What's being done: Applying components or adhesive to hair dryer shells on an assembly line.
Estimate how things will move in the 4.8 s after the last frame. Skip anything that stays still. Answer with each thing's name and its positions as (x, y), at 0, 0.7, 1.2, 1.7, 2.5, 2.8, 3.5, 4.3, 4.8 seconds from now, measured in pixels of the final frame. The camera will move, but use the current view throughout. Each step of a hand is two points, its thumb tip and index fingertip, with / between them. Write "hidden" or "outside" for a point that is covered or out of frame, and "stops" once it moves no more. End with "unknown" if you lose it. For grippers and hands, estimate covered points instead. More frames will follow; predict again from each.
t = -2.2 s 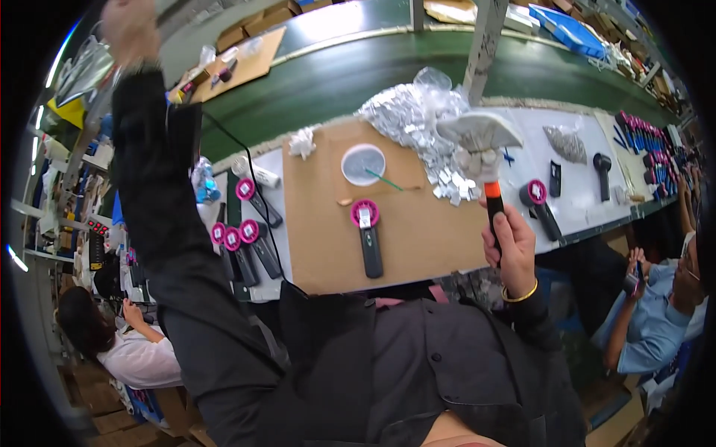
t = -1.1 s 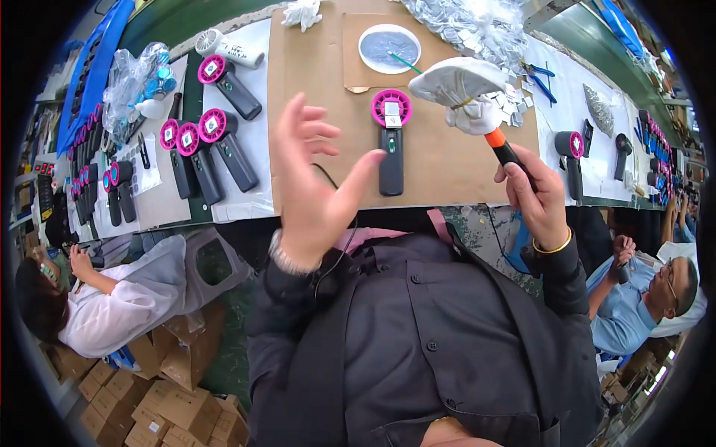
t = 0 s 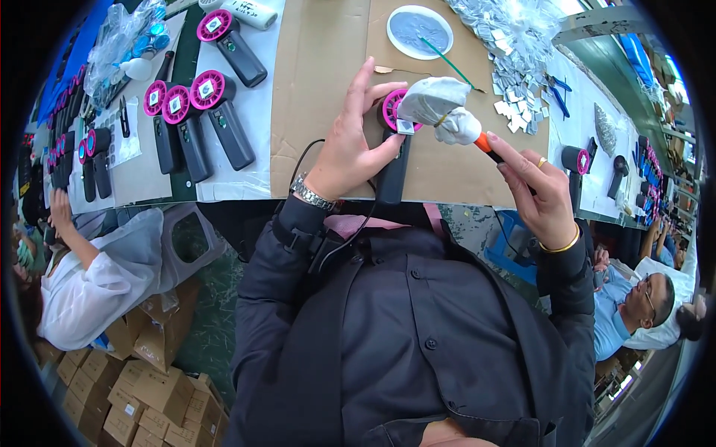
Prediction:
cloth-wrapped hammer with orange and black handle: (464, 129) (473, 127) (474, 118) (479, 116) (491, 108) (487, 119) (477, 117) (486, 126) (442, 147)
black handheld fan shell with pink grille: (395, 143) (396, 143) (397, 143) (398, 142) (397, 142) (399, 141) (400, 141) (401, 154) (324, 121)
left hand: (401, 136)/(371, 57) (407, 139)/(376, 73) (406, 139)/(376, 73) (395, 136)/(375, 64) (397, 137)/(376, 62) (398, 137)/(377, 63) (398, 137)/(378, 63) (388, 155)/(370, 73) (332, 145)/(253, 108)
right hand: (506, 170)/(491, 135) (513, 168)/(500, 134) (516, 160)/(499, 127) (521, 157)/(507, 121) (539, 152)/(524, 115) (530, 160)/(517, 125) (528, 156)/(506, 125) (524, 172)/(513, 136) (486, 190)/(474, 155)

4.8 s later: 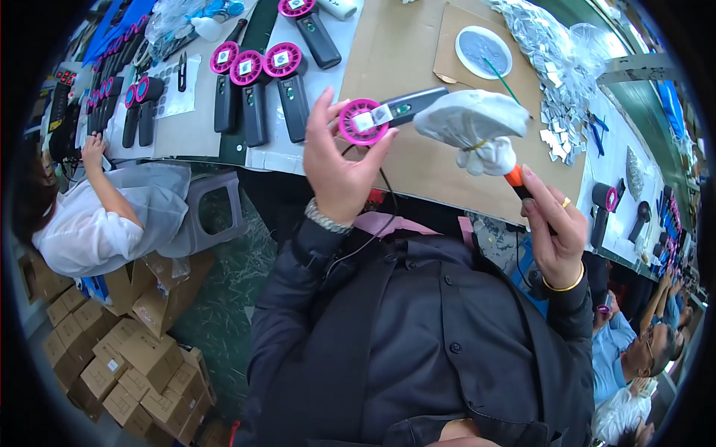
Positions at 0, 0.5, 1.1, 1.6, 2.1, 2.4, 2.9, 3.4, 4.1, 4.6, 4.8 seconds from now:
cloth-wrapped hammer with orange and black handle: (494, 156) (455, 142) (452, 146) (469, 151) (468, 143) (533, 139) (623, 143) (609, 143) stops
black handheld fan shell with pink grille: (389, 113) (400, 113) (395, 115) (402, 109) (398, 112) (399, 109) (391, 111) (400, 113) (418, 145) stops
left hand: (392, 138)/(325, 86) (409, 144)/(354, 84) (415, 150)/(348, 89) (418, 151)/(356, 89) (411, 150)/(352, 92) (406, 147)/(345, 92) (394, 144)/(322, 86) (394, 135)/(341, 64) (400, 146)/(394, 62) (411, 147)/(389, 60) (412, 147)/(389, 61)
right hand: (527, 204)/(523, 167) (495, 192)/(479, 155) (489, 195)/(470, 160) (504, 197)/(487, 164) (504, 198)/(489, 159) (542, 196)/(552, 159) (612, 155)/(624, 147) (600, 153)/(610, 150) (451, 151)/(466, 142) (428, 133)/(434, 118) (425, 128)/(418, 113)

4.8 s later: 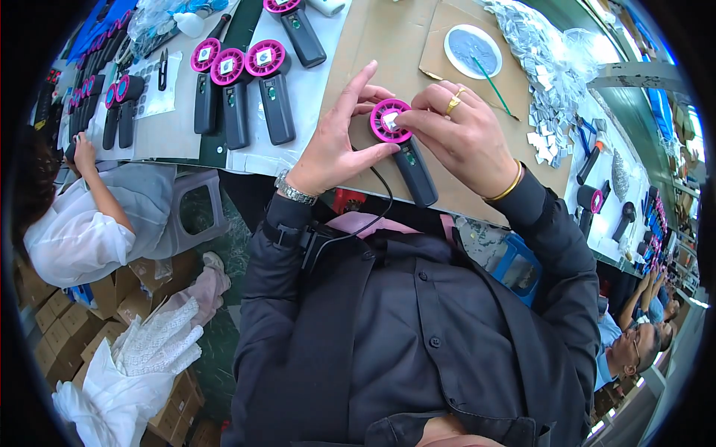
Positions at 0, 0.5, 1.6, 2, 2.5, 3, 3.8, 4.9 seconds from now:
thin green applicator stick: (492, 85) (492, 85) (492, 85) (499, 69) (498, 72) (498, 75) (506, 73) (524, 63)
left hand: (397, 150)/(377, 61) (396, 146)/(371, 60) (404, 148)/(382, 58) (406, 143)/(382, 62) (407, 141)/(384, 62) (410, 138)/(386, 59) stops
right hand: (412, 132)/(406, 116) (403, 124)/(392, 111) (493, 94)/(506, 85) (509, 80)/(513, 78) (512, 79)/(512, 80) (517, 85)/(511, 83) (521, 81)/(516, 80) (546, 82)/(537, 81)

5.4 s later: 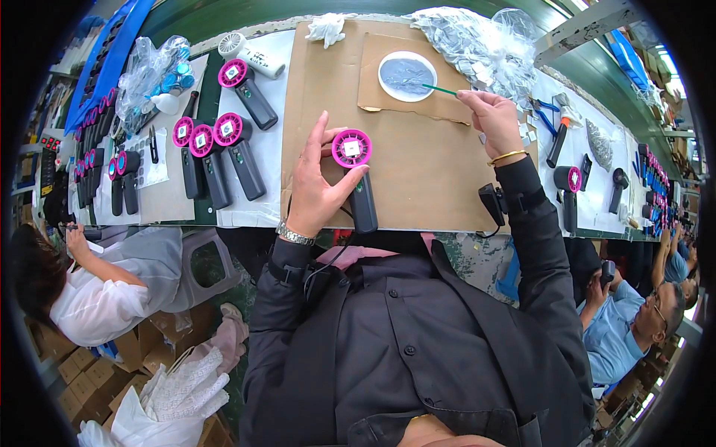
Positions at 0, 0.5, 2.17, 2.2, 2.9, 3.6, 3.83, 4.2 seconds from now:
black handheld fan shell with pink grille: (358, 179) (358, 179) (358, 178) (358, 178) (359, 178) (177, 175) stops
thin green applicator stick: (444, 91) (469, 56) (378, 166) (378, 164) (393, 143) (431, 87) (430, 91) (434, 97)
left hand: (364, 169)/(327, 110) (365, 169)/(326, 111) (369, 169)/(327, 111) (369, 169)/(327, 111) (368, 170)/(326, 111) (380, 178)/(298, 118) (390, 189)/(310, 133) (363, 184)/(287, 135)
right hand: (461, 89)/(459, 91) (496, 72)/(484, 70) (420, 186)/(400, 178) (420, 185)/(401, 178) (426, 153)/(419, 145) (443, 104)/(440, 91) (444, 109)/(441, 88) (438, 146)/(432, 129)

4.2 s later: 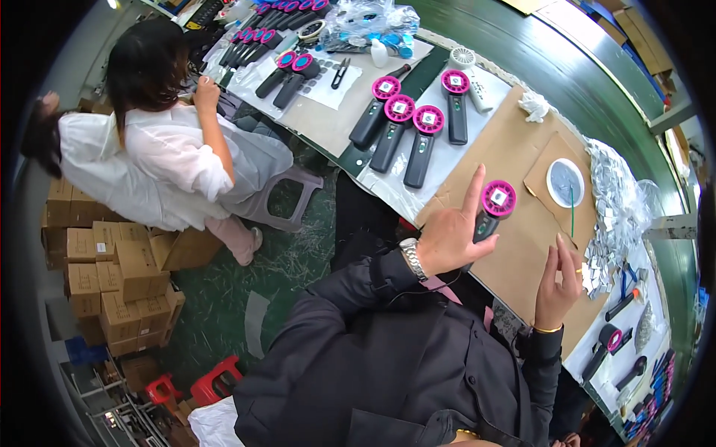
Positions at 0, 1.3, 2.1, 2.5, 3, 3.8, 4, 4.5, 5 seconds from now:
black handheld fan shell with pink grille: (603, 349) (603, 349) (553, 278) (525, 237) (531, 240) stops
left hand: (493, 238)/(471, 161) (370, 109)/(368, 95) (519, 236)/(533, 216) (519, 230)/(526, 201) (537, 234)/(541, 229) (522, 232)/(537, 216) (522, 231)/(537, 218) (522, 235)/(537, 231) unknown
right hand: (556, 249)/(561, 235) (583, 318)/(591, 319) (543, 291)/(586, 281) (516, 250)/(550, 236) (573, 229)/(589, 214) (556, 228)/(576, 217) (574, 217)/(580, 214) (591, 222)/(592, 223) (584, 219)/(581, 221)

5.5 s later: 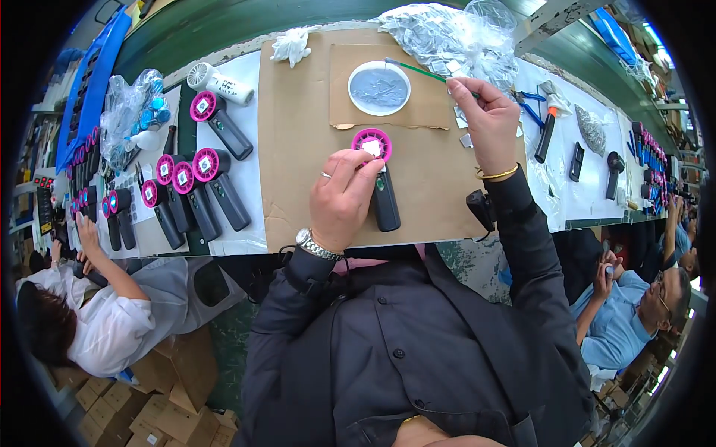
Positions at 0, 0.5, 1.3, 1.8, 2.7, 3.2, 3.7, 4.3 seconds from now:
thin green applicator stick: (420, 70) (419, 92) (419, 97) (432, 69) (442, 92) (415, 143) (402, 162) (393, 166)
right hand: (450, 82)/(447, 77) (442, 94)/(439, 103) (437, 95)/(435, 97) (466, 80)/(456, 79) (489, 103)/(473, 105) (458, 145)/(448, 145) (435, 176)/(430, 166) (433, 183)/(418, 176)

